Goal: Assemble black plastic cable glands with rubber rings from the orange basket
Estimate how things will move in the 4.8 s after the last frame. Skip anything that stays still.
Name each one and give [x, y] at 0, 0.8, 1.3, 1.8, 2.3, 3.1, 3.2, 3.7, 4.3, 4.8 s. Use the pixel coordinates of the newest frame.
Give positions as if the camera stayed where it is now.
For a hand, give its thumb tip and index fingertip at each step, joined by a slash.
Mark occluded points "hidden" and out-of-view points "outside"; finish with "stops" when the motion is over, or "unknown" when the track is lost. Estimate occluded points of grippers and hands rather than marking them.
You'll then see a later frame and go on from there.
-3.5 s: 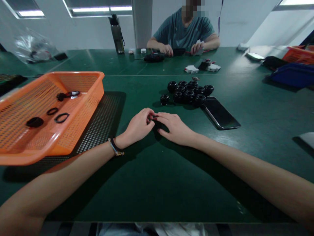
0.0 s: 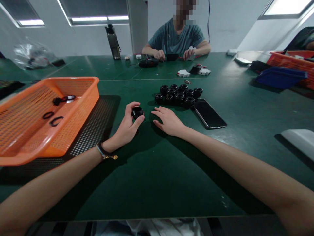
black domed gland cap nut: [138, 113] [149, 128] [140, 127] [140, 124] [145, 124] stops
left hand: [142, 117]/[140, 105] [156, 131]/[156, 123] [145, 133]/[145, 114] [140, 128]/[144, 120] [144, 129]/[147, 119] stops
right hand: [153, 121]/[150, 112] [156, 122]/[151, 114] [158, 117]/[154, 116] [155, 126]/[157, 121] [156, 128]/[154, 122] [155, 127]/[153, 122] stops

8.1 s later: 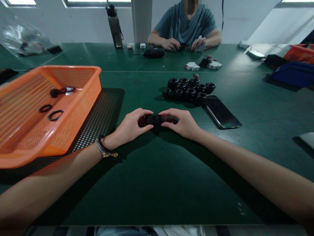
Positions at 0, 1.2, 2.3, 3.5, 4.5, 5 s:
left hand: [152, 126]/[153, 115] [152, 126]/[155, 114] [151, 126]/[157, 115] [152, 126]/[157, 114] [152, 125]/[153, 107] [152, 123]/[152, 113]

